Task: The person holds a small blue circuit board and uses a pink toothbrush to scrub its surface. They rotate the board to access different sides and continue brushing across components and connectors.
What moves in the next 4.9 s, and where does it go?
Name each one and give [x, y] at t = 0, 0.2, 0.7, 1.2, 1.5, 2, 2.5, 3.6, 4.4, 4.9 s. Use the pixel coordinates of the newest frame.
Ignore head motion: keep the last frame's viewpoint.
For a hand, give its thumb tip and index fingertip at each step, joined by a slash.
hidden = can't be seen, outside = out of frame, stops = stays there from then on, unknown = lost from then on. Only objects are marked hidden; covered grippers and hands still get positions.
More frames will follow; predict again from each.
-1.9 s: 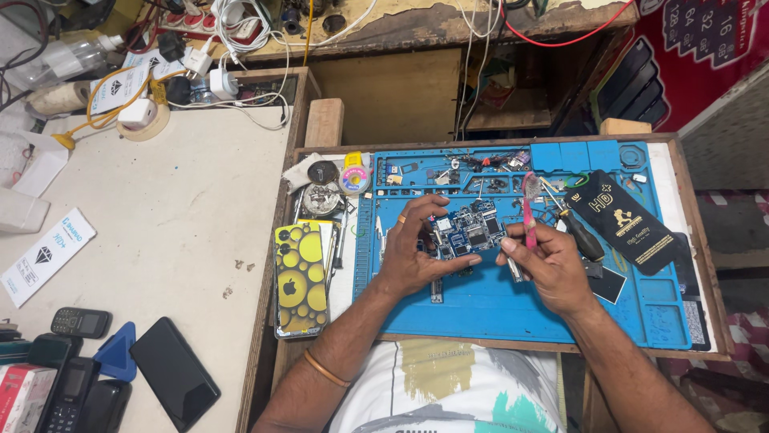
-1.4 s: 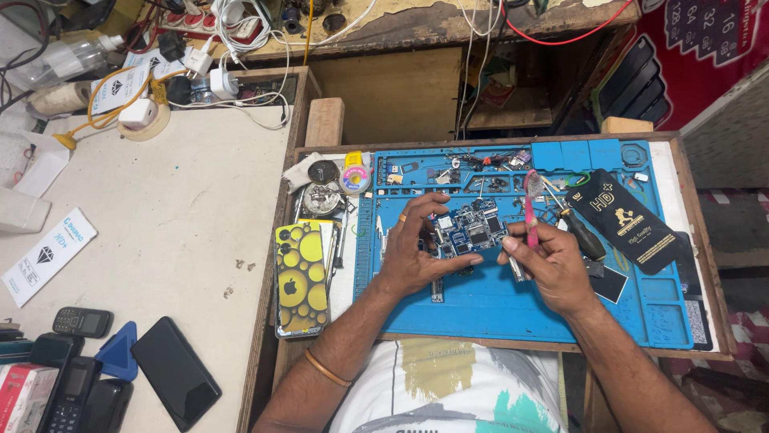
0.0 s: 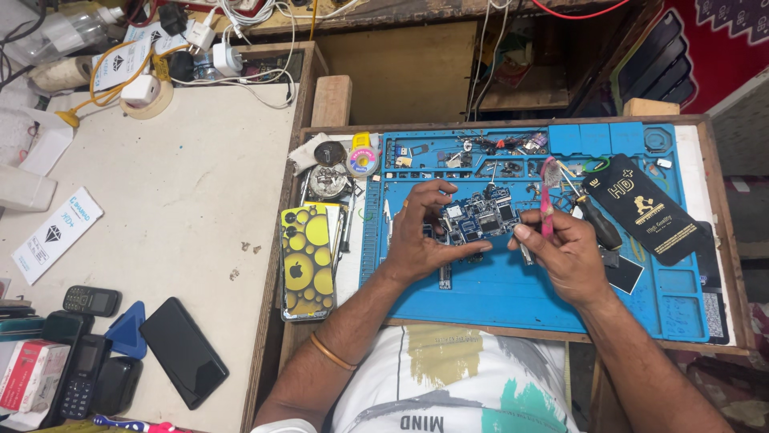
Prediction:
small blue circuit board: [479, 216] [480, 215] [476, 213] [464, 196] [461, 201] [471, 197] [454, 232] [431, 211] stops
pink toothbrush: [547, 207] [545, 207] [544, 206] [547, 203] [551, 209] [566, 210] [540, 198] [471, 211] stops
left hand: [483, 251]/[445, 197] [484, 251]/[451, 191] [484, 247]/[450, 192] [472, 229]/[427, 186] [474, 229]/[429, 187] [475, 241]/[439, 185] [429, 274]/[469, 191] [409, 228]/[450, 178] [430, 215]/[449, 174] [423, 217]/[447, 171]
right hand: [521, 231]/[516, 222] [521, 231]/[515, 221] [521, 230]/[513, 225] [523, 230]/[516, 221] [517, 234]/[521, 219] [532, 223]/[534, 214] [511, 236]/[508, 233] [495, 243]/[487, 215] [486, 245]/[480, 215] [487, 247]/[480, 217]

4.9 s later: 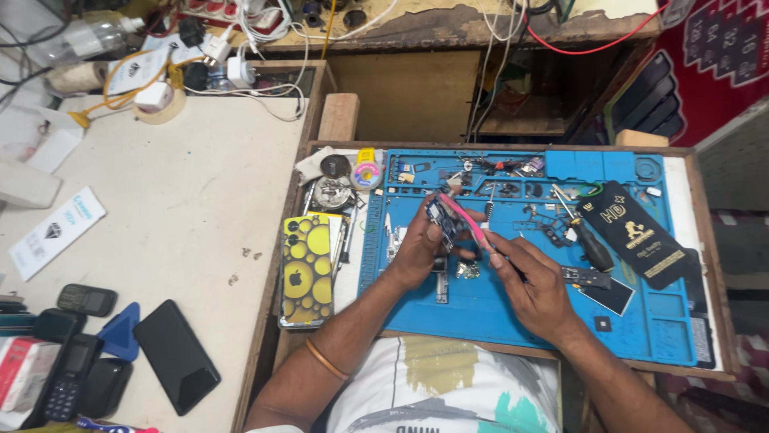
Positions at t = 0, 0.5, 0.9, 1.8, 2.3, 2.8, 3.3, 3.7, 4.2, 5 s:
small blue circuit board: [446, 221] [455, 228] [463, 232] [435, 208] [439, 209] [413, 195] [436, 212] [373, 165] [295, 124] [394, 130]
pink toothbrush: [473, 226] [476, 228] [481, 229] [477, 233] [467, 242] [451, 251] [479, 230] [558, 188] [559, 186] [481, 232]
left hand: [433, 228]/[456, 186] [440, 238]/[453, 188] [464, 253]/[459, 188] [465, 252]/[427, 175] [414, 233]/[444, 177] [377, 201]/[423, 168] [396, 200]/[450, 180] [339, 179]/[370, 137] [259, 156]/[332, 113] [366, 135]/[382, 100]
right hand: [493, 260]/[487, 231] [496, 259]/[490, 232] [501, 260]/[495, 233] [504, 264]/[496, 236] [486, 271]/[481, 242] [478, 280]/[469, 251] [499, 259]/[496, 233] [560, 232]/[572, 202] [551, 231]/[543, 223] [478, 274]/[486, 256]

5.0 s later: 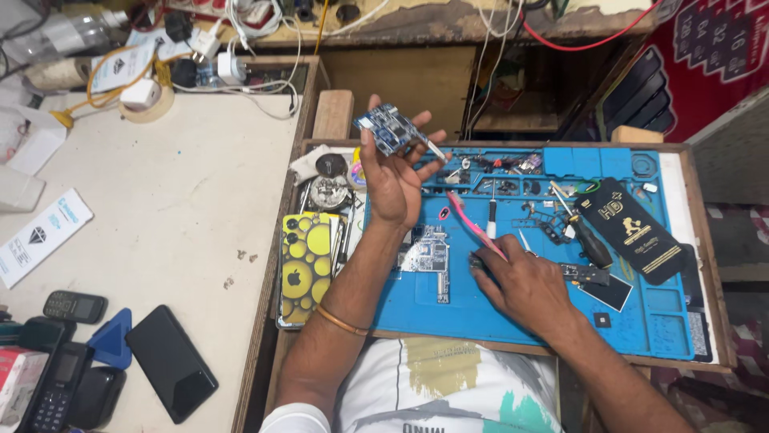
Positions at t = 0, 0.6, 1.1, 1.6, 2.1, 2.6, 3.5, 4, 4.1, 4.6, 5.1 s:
small blue circuit board: [390, 130] [442, 158] [479, 204] [489, 204] [479, 185] [484, 189] [534, 212] [533, 217] [536, 219] [535, 219] [532, 229]
pink toothbrush: [477, 231] [504, 201] [500, 215] [504, 212] [516, 209] [551, 182] [589, 173] [589, 181] [593, 179] [592, 180] [572, 186]
left hand: [362, 135]/[378, 100] [392, 141]/[459, 126] [433, 170]/[511, 187] [459, 226]/[510, 172] [496, 236]/[496, 146] [501, 227]/[500, 148] [516, 238]/[515, 175] [515, 235]/[517, 188] [517, 234]/[519, 189] [516, 234]/[519, 193] [516, 249]/[539, 214]
right hand: [475, 273]/[482, 255] [516, 246]/[508, 217] [514, 246]/[514, 218] [519, 243]/[521, 214] [531, 237]/[532, 208] [557, 227]/[557, 200] [563, 223]/[564, 226] [566, 224]/[565, 226] [571, 221]/[566, 224] [565, 226]/[565, 227] [549, 229]/[555, 225]

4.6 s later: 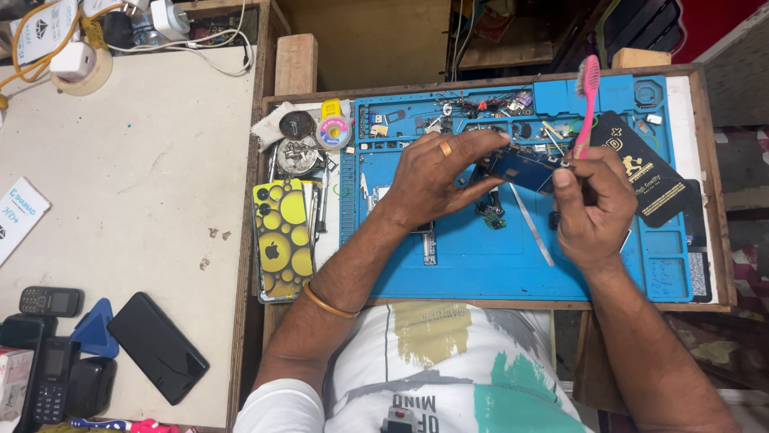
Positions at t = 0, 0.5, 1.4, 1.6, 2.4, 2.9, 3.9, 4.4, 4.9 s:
small blue circuit board: [524, 168] [521, 180] [510, 185] [511, 184] [481, 133] [501, 137] [506, 145] [508, 142] [500, 144]
pink toothbrush: [589, 117] [565, 126] [547, 129] [548, 128] [532, 112] [524, 102] [547, 127] stops
left hand: [503, 187]/[505, 140] [504, 203]/[528, 164] [507, 215]/[526, 169] [513, 214]/[527, 160] [479, 169]/[468, 95] [487, 180]/[475, 100] [486, 188]/[478, 117] stops
right hand: [557, 174]/[558, 174] [539, 178]/[546, 172] [531, 181]/[533, 176] [533, 182]/[533, 175] [528, 180]/[502, 188] [535, 177]/[525, 185] [540, 183]/[537, 192] [545, 181]/[537, 186] [537, 183]/[531, 182]

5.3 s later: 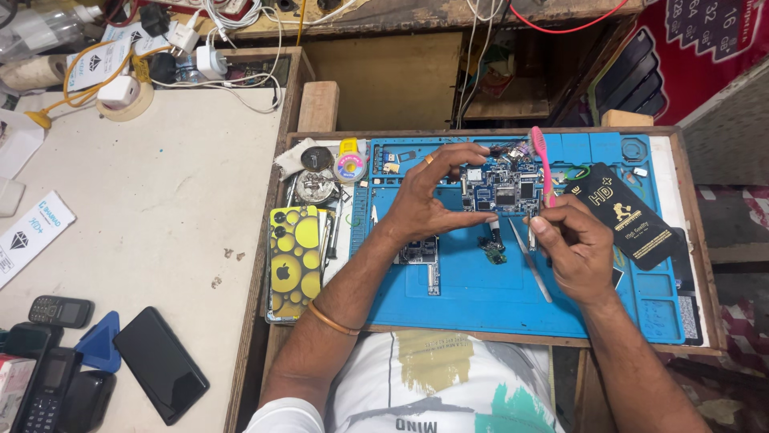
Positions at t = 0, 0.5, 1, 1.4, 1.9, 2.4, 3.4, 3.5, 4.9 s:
small blue circuit board: [501, 188] [503, 189] [495, 199] [495, 202] [513, 178] stops
pink toothbrush: [546, 172] [551, 170] [535, 176] [535, 180] [563, 166] [556, 168] [560, 168] [561, 167] [552, 168]
left hand: [491, 222]/[483, 162] [493, 213]/[486, 166] [504, 225]/[504, 176] [506, 228]/[505, 176] [496, 214]/[484, 151] [496, 218]/[481, 157] [495, 215]/[480, 162] [494, 213]/[480, 162] [493, 212]/[485, 152]
right hand: [536, 223]/[531, 223] [533, 219]/[534, 214] [521, 225]/[527, 214] [522, 230]/[523, 222] [549, 210]/[543, 208] [547, 211]/[539, 210] [548, 213]/[542, 210] [547, 213]/[542, 210] [539, 213]/[534, 212]

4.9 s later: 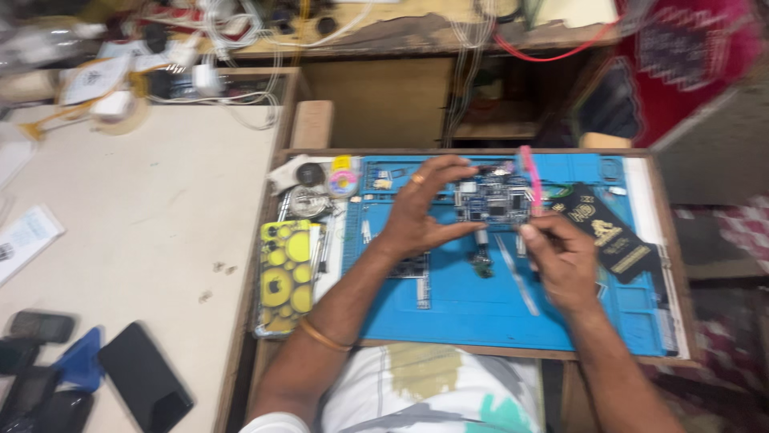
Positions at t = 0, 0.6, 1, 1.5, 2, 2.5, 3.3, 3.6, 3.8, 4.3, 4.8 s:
small blue circuit board: [494, 200] [490, 201] [489, 200] [486, 202] [485, 204] [487, 201] [484, 201] [489, 199] [490, 199] [493, 202] [514, 222]
pink toothbrush: [536, 188] [532, 189] [531, 189] [526, 191] [524, 192] [526, 191] [523, 192] [527, 192] [527, 192] [539, 195] [574, 189]
left hand: [480, 229]/[472, 172] [482, 231]/[460, 182] [481, 236]/[467, 172] [478, 239]/[469, 179] [479, 239]/[471, 182] [478, 237]/[465, 180] [476, 237]/[464, 182] [478, 233]/[467, 174] [479, 232]/[466, 173] [480, 236]/[465, 179] [491, 251]/[492, 194]
right hand: [525, 230]/[520, 229] [530, 226]/[521, 232] [528, 227]/[518, 233] [525, 230]/[516, 235] [524, 231]/[515, 236] [525, 230]/[515, 235] [523, 232]/[514, 235] [525, 233]/[515, 236] [524, 232]/[514, 237] [535, 226]/[526, 227] [552, 225]/[551, 204]

